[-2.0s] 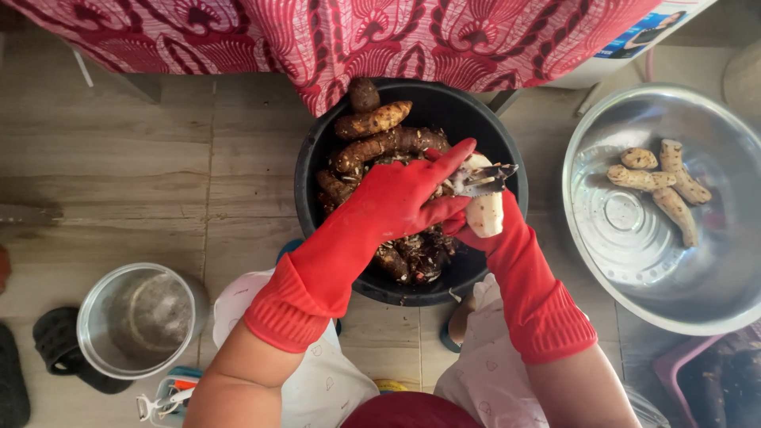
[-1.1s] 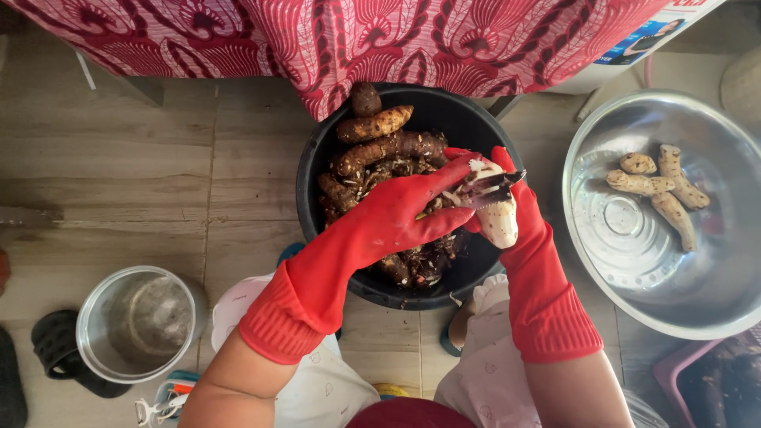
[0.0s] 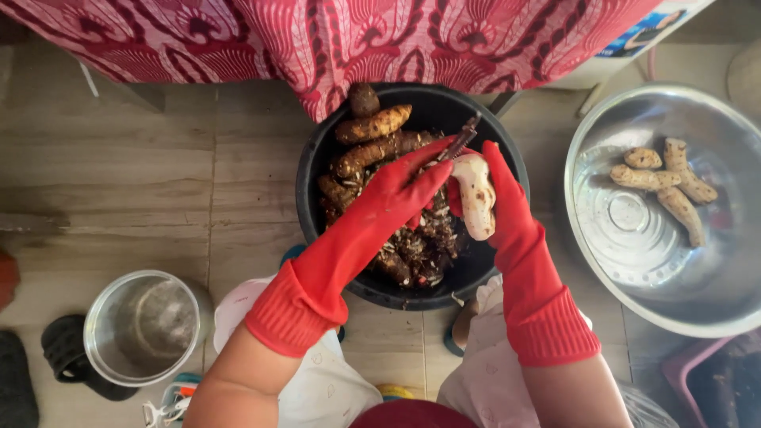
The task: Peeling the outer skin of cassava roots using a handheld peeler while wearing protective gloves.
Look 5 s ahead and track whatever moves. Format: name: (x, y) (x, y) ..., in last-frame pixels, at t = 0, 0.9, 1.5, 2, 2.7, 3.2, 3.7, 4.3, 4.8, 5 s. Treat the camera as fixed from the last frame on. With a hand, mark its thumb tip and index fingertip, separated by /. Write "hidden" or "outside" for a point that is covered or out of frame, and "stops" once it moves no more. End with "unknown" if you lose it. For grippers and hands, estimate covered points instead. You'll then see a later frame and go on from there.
metal peeler with yellow handle: (449, 149) (472, 214) (478, 202) (471, 196) (471, 182) (477, 193) (475, 191) (470, 194) (459, 191) (462, 178)
peeled white cassava root: (474, 196) (493, 174) (501, 170) (496, 167) (496, 167) (493, 170) (492, 167) (487, 172) (477, 181) (474, 176)
left hand: (448, 164)/(455, 138) (468, 235)/(481, 177) (476, 216)/(490, 177) (469, 212)/(475, 165) (468, 193)/(476, 174) (471, 210)/(471, 159) (470, 210)/(470, 153) (463, 213)/(464, 164) (454, 210)/(457, 164) (462, 190)/(457, 158)
right hand: (498, 149)/(454, 172) (525, 136)/(498, 115) (535, 135)/(508, 120) (532, 136)/(511, 122) (532, 134)/(509, 122) (529, 140)/(504, 127) (528, 140)/(505, 126) (518, 136)/(494, 116) (501, 141)/(478, 123) (479, 158)/(475, 127)

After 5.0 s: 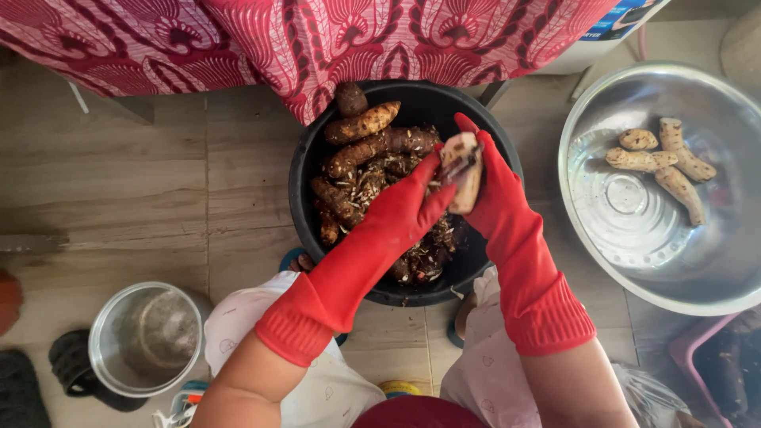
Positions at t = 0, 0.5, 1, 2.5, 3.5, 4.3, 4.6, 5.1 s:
metal peeler with yellow handle: (449, 174) (421, 181) (444, 178) (435, 172) (397, 173) (359, 204) (358, 196) (357, 180)
peeled white cassava root: (463, 171) (461, 151) (440, 149) (465, 160) (519, 165) (558, 169) (593, 162) (593, 162)
left hand: (449, 186)/(445, 153) (427, 155)/(442, 166) (443, 195)/(421, 134) (433, 167)/(433, 123) (419, 170)/(404, 153) (366, 208)/(357, 202) (373, 217)/(360, 205) (353, 231)/(353, 215)
right hand: (465, 153)/(461, 121) (462, 141)/(462, 109) (424, 173)/(451, 108) (477, 135)/(459, 118) (526, 151)/(502, 156) (551, 179)/(546, 188) (424, 161)/(438, 145) (370, 144)/(362, 100)

